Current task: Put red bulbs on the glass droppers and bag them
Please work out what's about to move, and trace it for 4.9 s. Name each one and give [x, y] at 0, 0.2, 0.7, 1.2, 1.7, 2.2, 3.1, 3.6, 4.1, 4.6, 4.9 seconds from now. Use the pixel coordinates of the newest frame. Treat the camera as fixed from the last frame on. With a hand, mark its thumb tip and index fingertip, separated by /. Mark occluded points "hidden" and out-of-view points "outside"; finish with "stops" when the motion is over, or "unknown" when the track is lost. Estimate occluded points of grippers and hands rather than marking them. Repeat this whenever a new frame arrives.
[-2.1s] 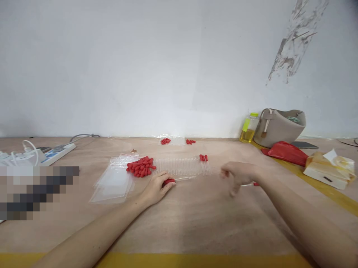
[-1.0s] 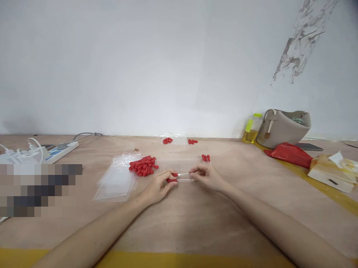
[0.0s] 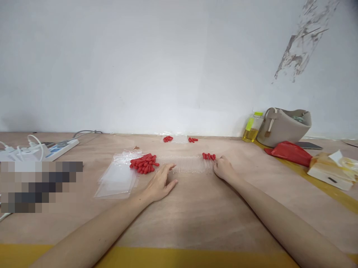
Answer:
clear glass dropper tube: hidden hidden hidden hidden hidden hidden hidden [212, 171] [213, 170] [190, 174] [190, 174]
left hand: [175, 181]/[176, 166] [175, 181]/[177, 167] [175, 181]/[179, 170] [175, 181]/[179, 171] [176, 181]/[179, 171] [172, 175]/[172, 177] [158, 164]/[159, 162] [161, 163]/[162, 163] [180, 178]/[179, 173] [181, 179]/[183, 178] [180, 179]/[180, 177]
right hand: [216, 163]/[215, 165] [216, 161]/[215, 162] [214, 164]/[214, 167] [213, 160]/[214, 165] [218, 157]/[218, 163] [224, 154]/[224, 152] unknown

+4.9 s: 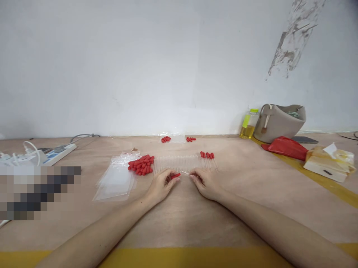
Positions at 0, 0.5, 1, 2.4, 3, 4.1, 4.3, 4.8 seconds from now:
clear glass dropper tube: [187, 173] [186, 177] [187, 180] [215, 161] [213, 161] hidden hidden hidden
red rubber bulb: [176, 175] [175, 177] [177, 181] [211, 155] [209, 154] [209, 154] hidden hidden
clear glass dropper tube: hidden hidden hidden hidden hidden hidden [213, 171] [196, 166]
left hand: [178, 178]/[178, 177] [178, 178]/[180, 178] [180, 183]/[182, 184] [176, 181]/[177, 178] [176, 181]/[177, 181] [155, 160]/[154, 161] [143, 157]/[141, 159] [139, 162]/[134, 163]
right hand: [192, 177]/[189, 178] [191, 179]/[187, 182] [191, 179]/[189, 182] [211, 159]/[214, 165] [208, 161]/[209, 165] unknown

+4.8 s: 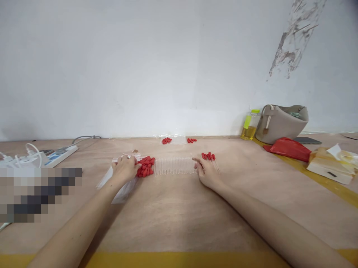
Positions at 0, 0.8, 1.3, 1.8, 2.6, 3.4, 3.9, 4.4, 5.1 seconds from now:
clear glass dropper tube: [197, 167] [188, 172] [187, 176] [188, 180] [188, 188] [206, 159] [211, 160] [210, 160] hidden
red rubber bulb: hidden [176, 172] [176, 176] [178, 183] [178, 189] [200, 151] [208, 153] stops
left hand: [140, 164]/[135, 165] [176, 174]/[177, 174] [179, 179]/[181, 180] [182, 184]/[184, 187] [183, 190]/[182, 193] [180, 184]/[181, 168] [180, 185]/[183, 181] stops
right hand: [197, 163]/[193, 159] [193, 174]/[189, 173] [192, 178]/[186, 177] [194, 179]/[188, 180] [191, 187]/[193, 193] [206, 161]/[207, 168] [209, 157]/[211, 161] [207, 159]/[209, 161] [208, 164]/[208, 163]

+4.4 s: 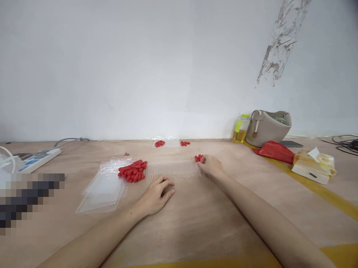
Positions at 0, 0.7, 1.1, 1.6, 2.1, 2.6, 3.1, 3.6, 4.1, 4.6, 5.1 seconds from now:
clear glass dropper tube: hidden [198, 170] [200, 177] [212, 186] [199, 183] [198, 186] [192, 190] [190, 191] [187, 179] [179, 180] [180, 186]
red rubber bulb: hidden hidden hidden hidden hidden hidden hidden [142, 162] [169, 185] [168, 179] [170, 187]
left hand: [172, 191]/[176, 186] [172, 191]/[176, 186] [173, 191]/[176, 186] [172, 191]/[176, 187] [173, 191]/[176, 186] [169, 186]/[171, 183] [139, 164]/[140, 164] [146, 158]/[144, 160] [172, 189]/[168, 186] [170, 183]/[172, 179] [173, 188]/[175, 191]
right hand: [200, 163]/[202, 165] [201, 167]/[201, 167] [203, 177]/[204, 175] [212, 194]/[216, 192] [201, 191]/[209, 190] [200, 191]/[205, 191] [196, 192]/[197, 192] [193, 191]/[195, 191] [191, 183]/[187, 184] [183, 182]/[181, 183] [183, 185]/[178, 186]

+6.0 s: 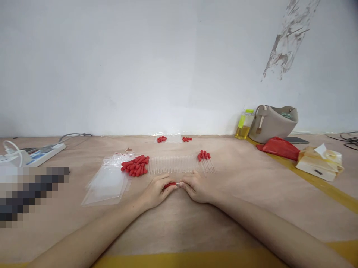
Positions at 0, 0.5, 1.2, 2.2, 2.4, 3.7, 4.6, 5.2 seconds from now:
clear glass dropper tube: [181, 184] [204, 156] [205, 160] hidden hidden hidden hidden hidden
red rubber bulb: [171, 184] [199, 147] [201, 153] [201, 152] [201, 152] hidden hidden hidden
clear glass dropper tube: hidden hidden hidden hidden [197, 160] hidden [181, 174] [182, 178]
red rubber bulb: hidden hidden hidden hidden hidden [150, 153] [170, 174] [171, 180]
left hand: [176, 186]/[177, 187] [169, 179]/[170, 171] [168, 180]/[170, 176] [168, 180]/[169, 176] [168, 178]/[168, 174] [153, 151]/[151, 150] [173, 177]/[175, 175] [176, 181]/[178, 184]
right hand: [182, 184]/[181, 189] [202, 158]/[203, 162] [201, 159]/[205, 164] [197, 161]/[200, 163] [197, 158]/[202, 164] unknown

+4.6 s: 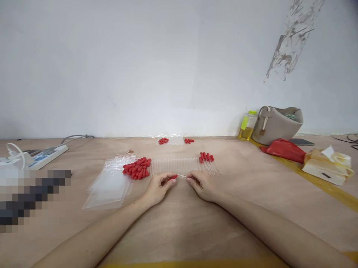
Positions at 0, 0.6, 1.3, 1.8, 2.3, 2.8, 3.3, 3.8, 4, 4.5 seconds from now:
clear glass dropper tube: [184, 176] [184, 181] [184, 185] [209, 153] [211, 158] [212, 158] hidden hidden hidden hidden
red rubber bulb: [173, 176] [174, 183] [174, 185] [201, 145] [206, 153] [206, 153] [206, 153] hidden hidden hidden
clear glass dropper tube: hidden hidden hidden hidden hidden hidden hidden [197, 164] [197, 161] [186, 185]
left hand: [176, 181]/[178, 178] [178, 185]/[181, 188] [180, 187]/[181, 189] [166, 174]/[170, 172] [174, 182]/[172, 184] [175, 182]/[171, 187] [175, 184]/[172, 186] [176, 184]/[171, 188] [173, 179]/[170, 183] [150, 164]/[148, 162]
right hand: [189, 179]/[187, 182] [189, 180]/[187, 184] [186, 184]/[189, 190] [207, 154]/[205, 158] [208, 158]/[212, 164] [208, 160]/[211, 162] [200, 162]/[202, 165] [199, 164]/[200, 165] [198, 161]/[199, 163] [193, 186]/[195, 185]

